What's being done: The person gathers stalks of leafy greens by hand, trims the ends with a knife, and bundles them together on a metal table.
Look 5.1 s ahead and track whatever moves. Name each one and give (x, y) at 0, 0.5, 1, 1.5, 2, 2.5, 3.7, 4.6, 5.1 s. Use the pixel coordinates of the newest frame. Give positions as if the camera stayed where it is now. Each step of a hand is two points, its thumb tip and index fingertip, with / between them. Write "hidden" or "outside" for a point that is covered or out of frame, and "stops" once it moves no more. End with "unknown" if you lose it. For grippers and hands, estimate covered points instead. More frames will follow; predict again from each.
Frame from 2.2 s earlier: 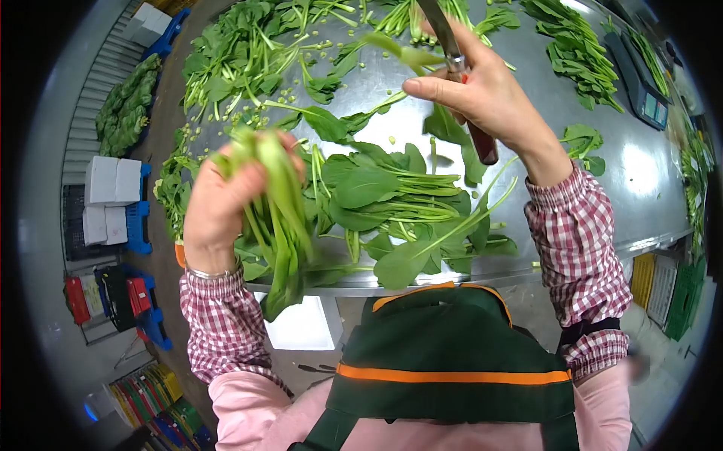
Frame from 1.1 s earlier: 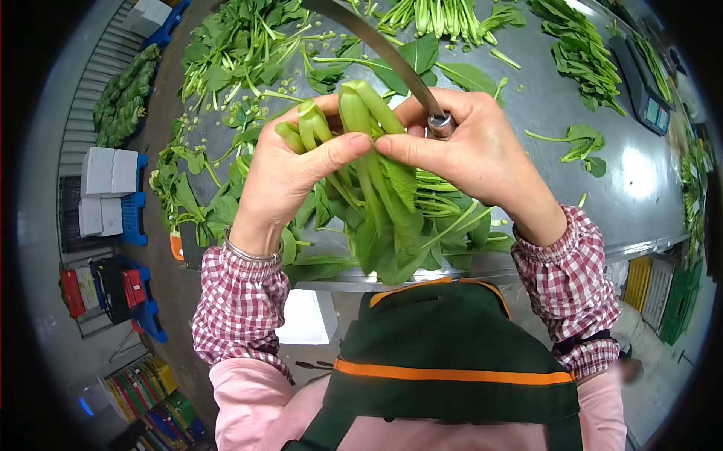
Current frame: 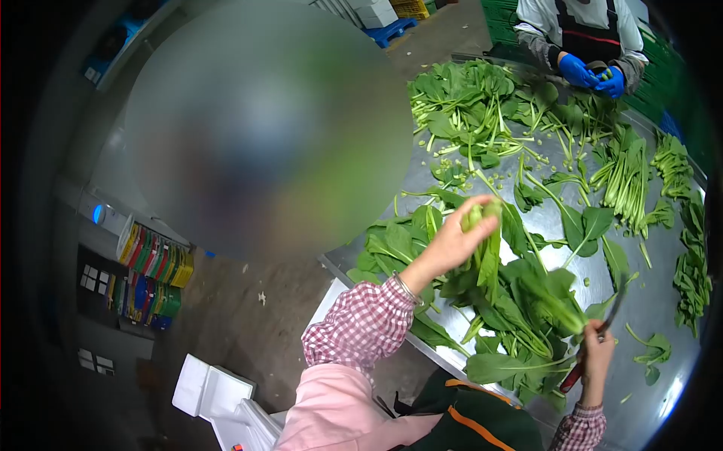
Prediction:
curved knife with red handle: (602, 330) (623, 307) (617, 287) (598, 306) (604, 306) (609, 306) hidden (592, 356) (595, 358)
bunch of leafy green stalks: (486, 254) (541, 326) (539, 314) (553, 309) (467, 254) (512, 309) (473, 257) (514, 347) (493, 347)
left hand: (494, 227)/(494, 200) (560, 321)/(567, 303) (553, 321)/(555, 294) (541, 324)/(539, 296) (454, 250)/(454, 211) (539, 303)/(550, 281) (522, 264)/(524, 232) (542, 349)/(558, 337) (542, 354)/(549, 334)
right hand: (588, 326)/(586, 327) (598, 308)/(594, 300) (602, 303)/(611, 279) (565, 318)/(571, 300) (556, 341)/(567, 329) (582, 317)/(594, 298) (550, 355)/(555, 352) (564, 362)/(571, 344) (568, 360)/(577, 334)

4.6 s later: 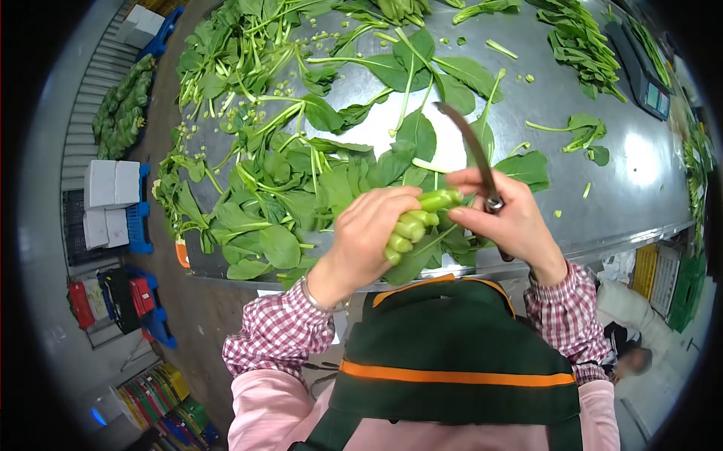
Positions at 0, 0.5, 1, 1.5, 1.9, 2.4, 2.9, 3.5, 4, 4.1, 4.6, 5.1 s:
curved knife with red handle: (490, 192) (491, 196) (496, 177) (611, 157) (563, 195) (640, 138) (459, 138) (513, 195) (473, 225) (486, 212) (524, 178) (475, 133)
bunch of leafy green stalks: (409, 225) (379, 245) (302, 236) (413, 158) (485, 196) (610, 100) stops
bunch of leafy green stalks: hidden hidden hidden hidden hidden hidden hidden hidden outside outside outside (371, 195)
pile of loose green leaves: (361, 186) (361, 186) (361, 186) (361, 186) (361, 186) (361, 186) (440, 166) (252, 180) (220, 189) stops
left hand: (412, 225)/(413, 203) (400, 240)/(391, 210) (290, 222)/(290, 191) (430, 100)/(430, 78) (542, 138)/(536, 135) (479, 91)/(472, 45) (413, 217)/(416, 171) (276, 213)/(278, 179) (391, 32)/(388, 21) (435, 12)/outside (426, 4)/outside (421, 213)/(428, 217)
right hand: (454, 221)/(448, 195) (446, 225)/(438, 182) (461, 198)/(487, 194) (576, 144)/(557, 129) (534, 210)/(542, 170) (636, 114)/(637, 127) (441, 141)/(436, 110) (502, 199)/(505, 188) (455, 236)/(467, 244) (468, 220)/(489, 237) (510, 175)/(514, 187) (464, 135)/(472, 116)

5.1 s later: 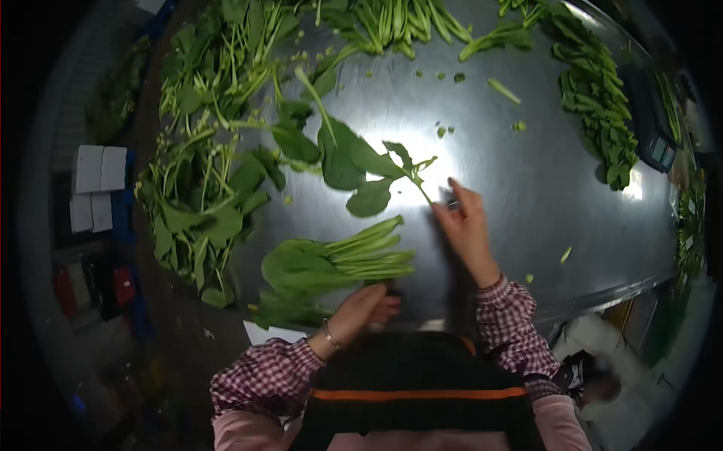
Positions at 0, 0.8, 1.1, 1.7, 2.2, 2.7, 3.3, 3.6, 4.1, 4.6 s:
curved knife with red handle: (452, 204) (406, 318) (417, 313) (449, 300) (460, 303) (432, 317) (384, 287) (453, 255) (442, 312) (470, 286)
bunch of leafy green stalks: (333, 259) (371, 326) (358, 329) (348, 341) (327, 326) (359, 304) (326, 326) (274, 305) (367, 331) (308, 292)
left hand: (380, 286)/(390, 283) (384, 339)/(391, 310) (371, 335)/(375, 320) (340, 294)/(345, 276) (369, 329)/(382, 292) (387, 293)/(375, 272) (355, 304)/(338, 286) (313, 261)/(328, 241) (396, 320)/(401, 297) (331, 264)/(333, 228)
right hand: (438, 205)/(453, 182) (419, 326)/(413, 305) (382, 337)/(385, 316) (412, 319)/(424, 312) (433, 311)/(421, 297) (429, 322)/(433, 302) (407, 289)/(399, 268) (435, 266)/(439, 256) (443, 315)/(446, 296) (430, 297)/(438, 283)

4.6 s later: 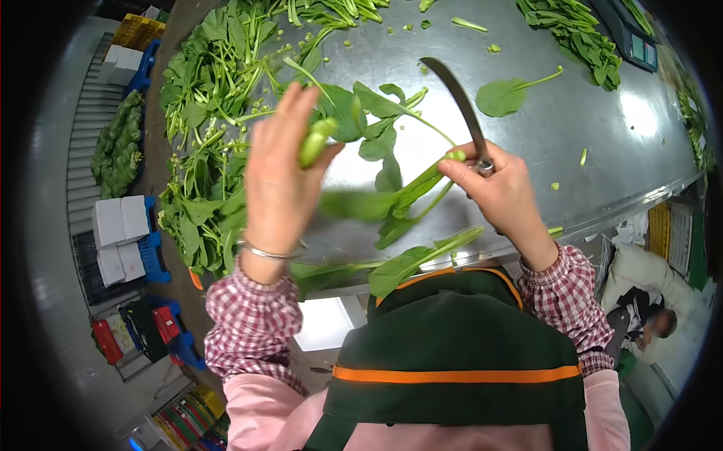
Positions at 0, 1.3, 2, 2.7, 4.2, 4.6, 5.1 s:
curved knife with red handle: (479, 147) (451, 198) (498, 171) (568, 172) (564, 155) (542, 265) (511, 223)
bunch of leafy green stalks: (311, 152) (401, 247) (389, 194) (598, 61) stops
bunch of leafy green stalks: hidden hidden outside outside (345, 107) (405, 176) (405, 176)
round leaf with long stem: (506, 96) (506, 96) (506, 96) (474, 70) hidden hidden hidden
left hand: (336, 150)/(326, 99) (435, 248)/(433, 217) (417, 199)/(415, 143) (479, 76)/(477, 70) (411, 116)/(404, 119) (438, 204)/(435, 206) (476, 220)/(469, 199)
right hand: (443, 166)/(448, 158) (482, 207)/(466, 172) (478, 196)/(475, 164) (569, 179)/(566, 176) (552, 166)/(548, 172) (549, 282)/(547, 271) (510, 232)/(506, 208)

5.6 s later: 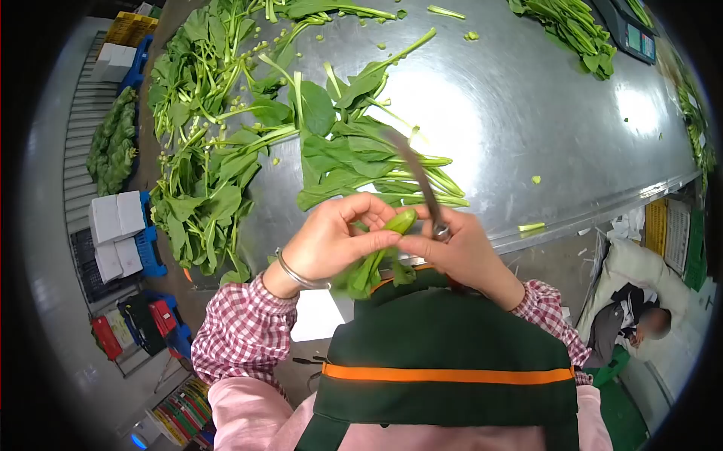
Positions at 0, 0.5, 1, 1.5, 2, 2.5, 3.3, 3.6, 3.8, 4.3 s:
curved knife with red handle: (435, 216) (476, 208) (511, 222) (511, 224) (466, 213) (479, 120) (419, 197) (394, 186) (478, 160) (499, 190)
bunch of leafy green stalks: (373, 169) (373, 169) (383, 184) (388, 175) (355, 216) (331, 186) (356, 240) (349, 235) (226, 179) (408, 215)
left hand: (393, 237)/(393, 222) (274, 148)/(276, 124) (373, 151)/(380, 144) (451, 179)/(454, 162) (372, 218)/(372, 197) (365, 185)/(366, 168) (380, 225)/(387, 187) (364, 192)/(376, 175) (231, 137)/(225, 98) (426, 210)/(431, 178)
right hand: (408, 248)/(402, 228) (454, 183)/(447, 181) (494, 229)/(491, 217) (495, 232)/(499, 206) (439, 249)/(437, 198) (459, 121)/(453, 106) (439, 191)/(416, 157) (425, 187)/(408, 150) (472, 176)/(470, 156) (464, 203)/(461, 184)

